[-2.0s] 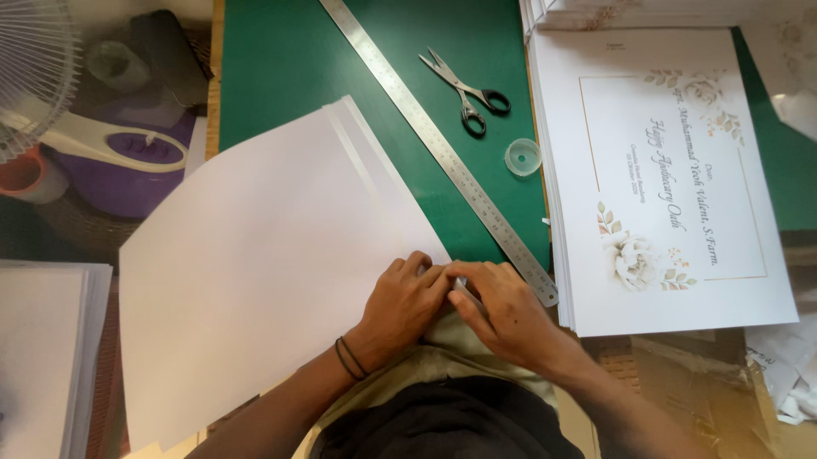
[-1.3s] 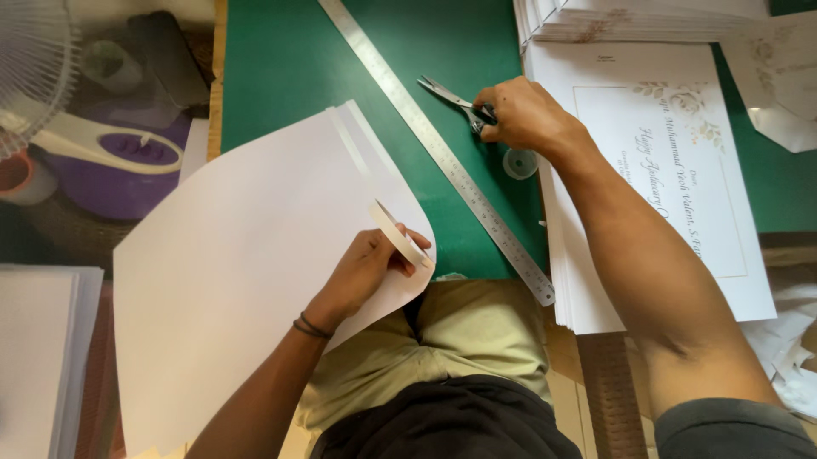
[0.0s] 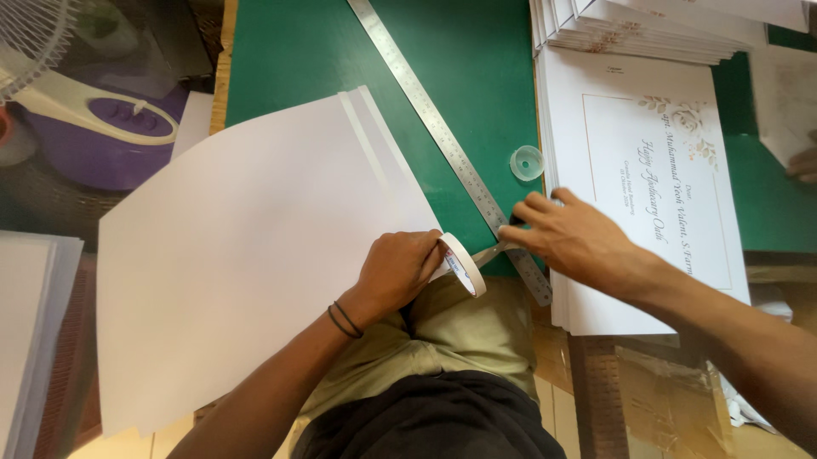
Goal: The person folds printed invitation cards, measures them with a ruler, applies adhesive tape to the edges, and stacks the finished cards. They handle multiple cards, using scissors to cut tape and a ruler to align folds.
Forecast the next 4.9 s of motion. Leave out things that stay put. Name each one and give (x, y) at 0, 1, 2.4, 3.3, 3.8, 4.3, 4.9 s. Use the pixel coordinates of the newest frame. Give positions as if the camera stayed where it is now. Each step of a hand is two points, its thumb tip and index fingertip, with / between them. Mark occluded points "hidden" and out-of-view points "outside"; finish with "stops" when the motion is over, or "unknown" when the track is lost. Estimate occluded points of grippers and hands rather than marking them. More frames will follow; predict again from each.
floral printed invitation sheets: (262, 261) (260, 263) (294, 212) (531, 209) (477, 290) (467, 332) (480, 359)
black-handled scissors: (502, 246) (503, 88) stops
white adhesive tape roll: (461, 264) (420, 246) (520, 97) stops
left hand: (445, 245)/(436, 250) (412, 234)/(405, 217) (164, 337)/(179, 338) (249, 218)/(246, 94) (260, 249)/(144, 141) (213, 285)/(85, 226) (41, 277)/(137, 249)
right hand: (544, 245)/(509, 228) (442, 253)/(434, 245) (394, 356)/(381, 322) (730, 247)/(738, 129) (717, 222)/(709, 154) (723, 257)/(688, 222) outside/(742, 241)

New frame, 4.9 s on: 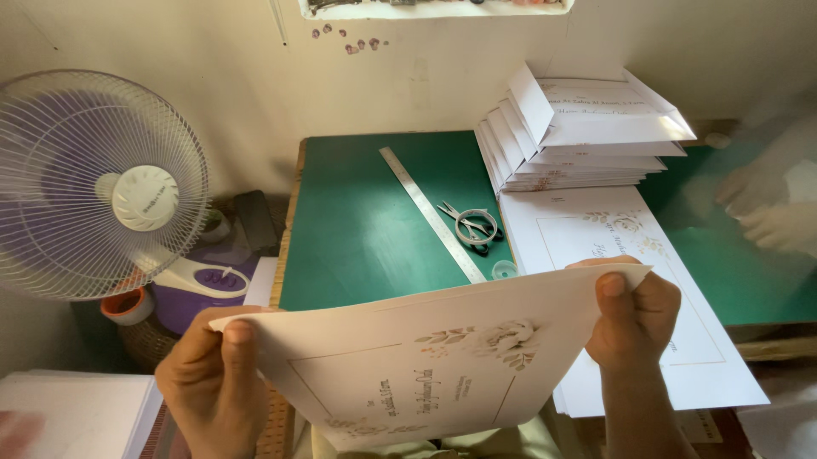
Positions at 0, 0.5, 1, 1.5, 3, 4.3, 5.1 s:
floral printed invitation sheets: (428, 357) (421, 351) (384, 358) (406, 352) stops
left hand: (239, 326)/(265, 320) (221, 328)/(251, 312) (274, 245)/(278, 257) (314, 250)/(314, 255) (327, 289)/(308, 270) (340, 284)/(317, 266) (343, 282)/(316, 262)
right hand: (613, 285)/(580, 280) (610, 278)/(580, 278) (413, 212)/(426, 222) (371, 235)/(370, 233) (333, 273)/(322, 266) (316, 245)/(321, 237) (316, 250)/(323, 247)

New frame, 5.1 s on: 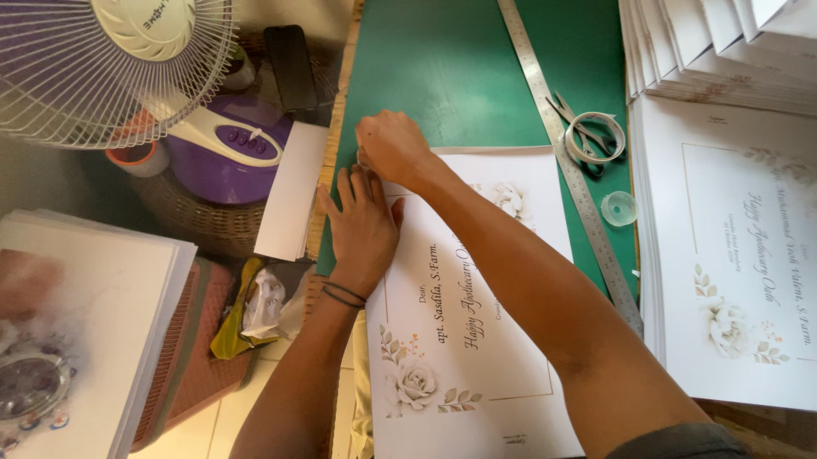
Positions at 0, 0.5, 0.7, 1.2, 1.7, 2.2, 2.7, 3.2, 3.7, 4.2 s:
left hand: (400, 200)/(369, 167) (399, 200)/(369, 169) (400, 200)/(369, 168) (401, 204)/(369, 166) (403, 204)/(372, 174) (404, 201)/(372, 172) (398, 200)/(366, 167) (395, 198)/(362, 165) (393, 203)/(364, 166) (403, 181)/(404, 156)
right hand: (368, 151)/(377, 150) (375, 155)/(382, 155) (374, 153)/(379, 154) (372, 161)/(379, 160) (373, 154)/(375, 152) (439, 188)/(430, 181) (797, 154)/(804, 138) (788, 176)/(816, 146) (410, 169)/(412, 137) (422, 184)/(416, 166)

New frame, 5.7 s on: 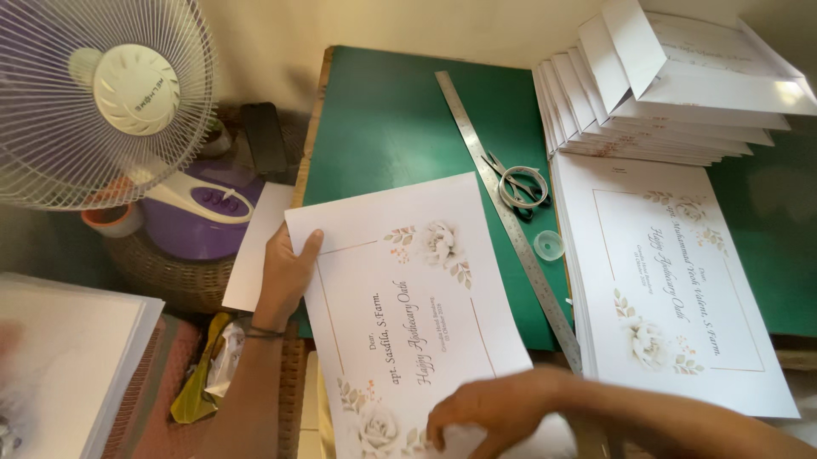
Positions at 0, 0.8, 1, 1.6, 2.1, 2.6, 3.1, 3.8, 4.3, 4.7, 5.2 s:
floral printed invitation sheets: (411, 325) (422, 320) (421, 321) (411, 313) (415, 307) (427, 325) stops
left hand: (321, 230)/(321, 217) (344, 205)/(321, 180) (338, 193)/(319, 176) (305, 192)/(322, 197) (306, 191)/(322, 202) (335, 204)/(335, 183) (367, 215)/(367, 202) (337, 237)/(317, 215) (344, 243)/(320, 218) (355, 246)/(326, 219) (353, 240)/(324, 216)
right hand: outside/(438, 450) (378, 198)/(376, 198) (382, 201)/(376, 196) (473, 171)/(475, 164) (476, 170)/(461, 173) (381, 200)/(375, 197) (377, 219)/(382, 209) (397, 233)/(396, 212) (320, 191)/(320, 187) (320, 188)/(315, 185) (317, 196)/(326, 190)

